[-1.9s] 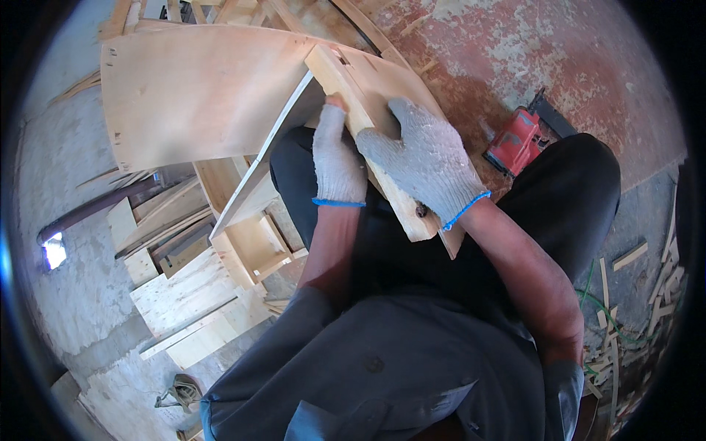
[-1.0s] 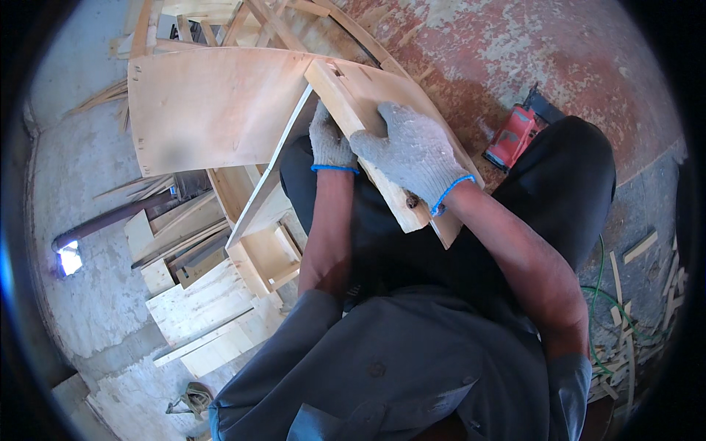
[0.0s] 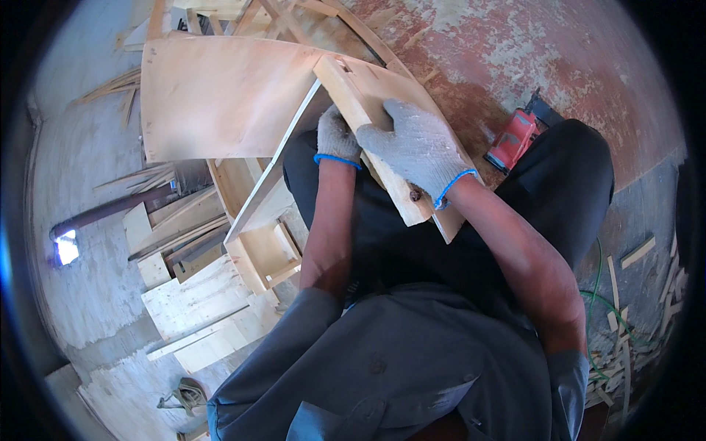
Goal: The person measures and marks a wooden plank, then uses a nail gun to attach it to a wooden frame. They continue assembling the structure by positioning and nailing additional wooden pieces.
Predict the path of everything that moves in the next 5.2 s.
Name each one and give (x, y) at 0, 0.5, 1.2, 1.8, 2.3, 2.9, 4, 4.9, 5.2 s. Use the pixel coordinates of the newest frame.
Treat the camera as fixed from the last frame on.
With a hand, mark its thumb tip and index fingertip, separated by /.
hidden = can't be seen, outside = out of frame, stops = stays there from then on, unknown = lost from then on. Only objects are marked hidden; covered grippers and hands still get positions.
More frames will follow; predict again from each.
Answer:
thick wooden plank: (371, 138) (377, 138) (423, 135) (454, 69) stops
small wooden batten: hidden hidden (374, 110) (350, 90) (342, 84) (343, 79) (347, 78) stops
left hand: (348, 105)/(356, 94) (353, 118)/(353, 99) (370, 119)/(370, 98) (343, 98)/(336, 84) (345, 92)/(339, 80) (350, 89)/(350, 83) stops
right hand: (361, 133)/(389, 128) (365, 132)/(393, 124) (415, 105)/(407, 104) (443, 81)/(437, 84) (433, 96)/(428, 101) (420, 106)/(419, 114) (419, 113)/(420, 114) (398, 138)/(415, 127) (398, 139)/(415, 129)

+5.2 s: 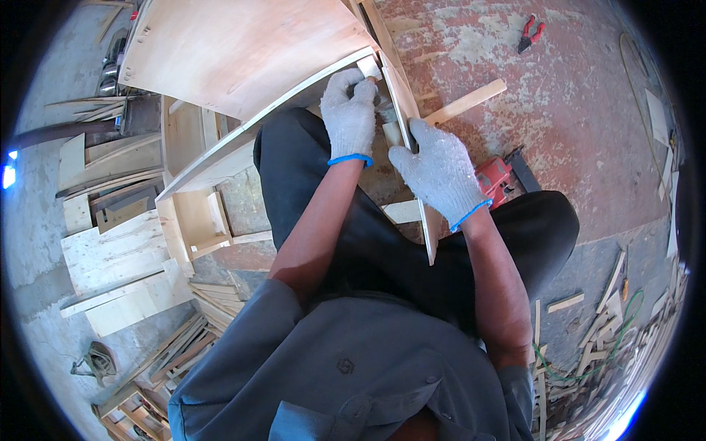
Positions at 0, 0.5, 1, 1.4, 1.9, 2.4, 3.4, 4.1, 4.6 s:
small wooden batten: (370, 68) (371, 59) (375, 58) (375, 60) (375, 57) (376, 56) (374, 54) (377, 54) hidden
left hand: (367, 83)/(366, 80) (368, 74)/(364, 74) (378, 75)/(369, 81) (378, 77)/(369, 78) (373, 73)/(371, 68) (374, 73)/(371, 67) (373, 67)/(374, 66) (373, 68)/(376, 68) (381, 87)/(385, 76)
right hand: (398, 149)/(414, 144) (395, 150)/(412, 144) (394, 149)/(412, 145) (394, 150)/(413, 145) (394, 149)/(414, 145) (393, 151)/(413, 145) (385, 158)/(413, 130) (447, 131)/(459, 111) (543, 227)/(543, 222)

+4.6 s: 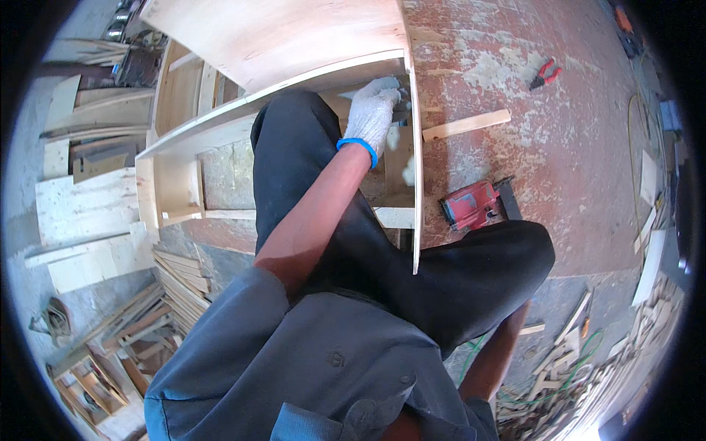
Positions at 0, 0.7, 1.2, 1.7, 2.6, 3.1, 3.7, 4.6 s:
red pneumatic nail gun: (477, 204) (477, 204) (580, 224) (623, 280) (527, 146) (506, 137) (504, 133) (505, 129)
left hand: (396, 91)/(401, 82) (406, 127)/(390, 106) (429, 160)/(408, 119) (431, 160)/(413, 124) outside outside outside outside
right hand: (516, 255)/(516, 250) (498, 259)/(501, 260) (564, 232)/(567, 235) (628, 284)/(621, 283) (545, 146)/(534, 156) (524, 131)/(511, 141) (523, 132)/(517, 151) (525, 128)/(510, 134)

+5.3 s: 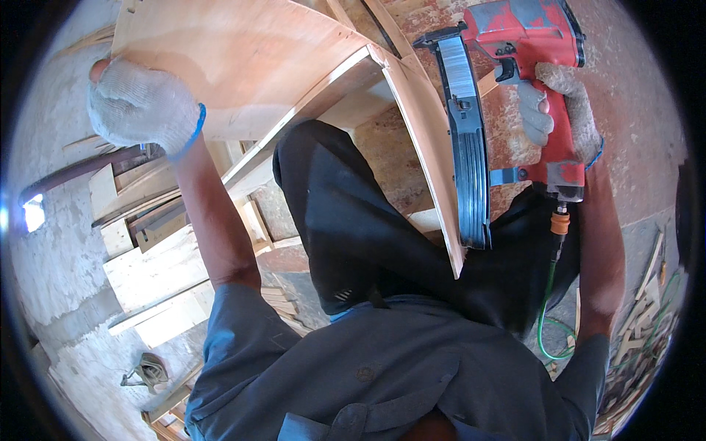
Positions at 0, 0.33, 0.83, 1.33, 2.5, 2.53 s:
red pneumatic nail gun: (527, 77) (530, 76) (569, 71) (454, 165) (391, 170) (386, 170)
left hand: (107, 69)/(129, 62) (121, 65)/(118, 68) (133, 45)/(129, 46) (125, 42)/(131, 36) (124, 55)/(133, 44) (123, 59)/(134, 48)
right hand: (545, 67)/(531, 86) (553, 67)/(556, 100) (589, 73)/(589, 99) (509, 197)/(477, 125) (416, 173)/(396, 152) (411, 173)/(392, 153)

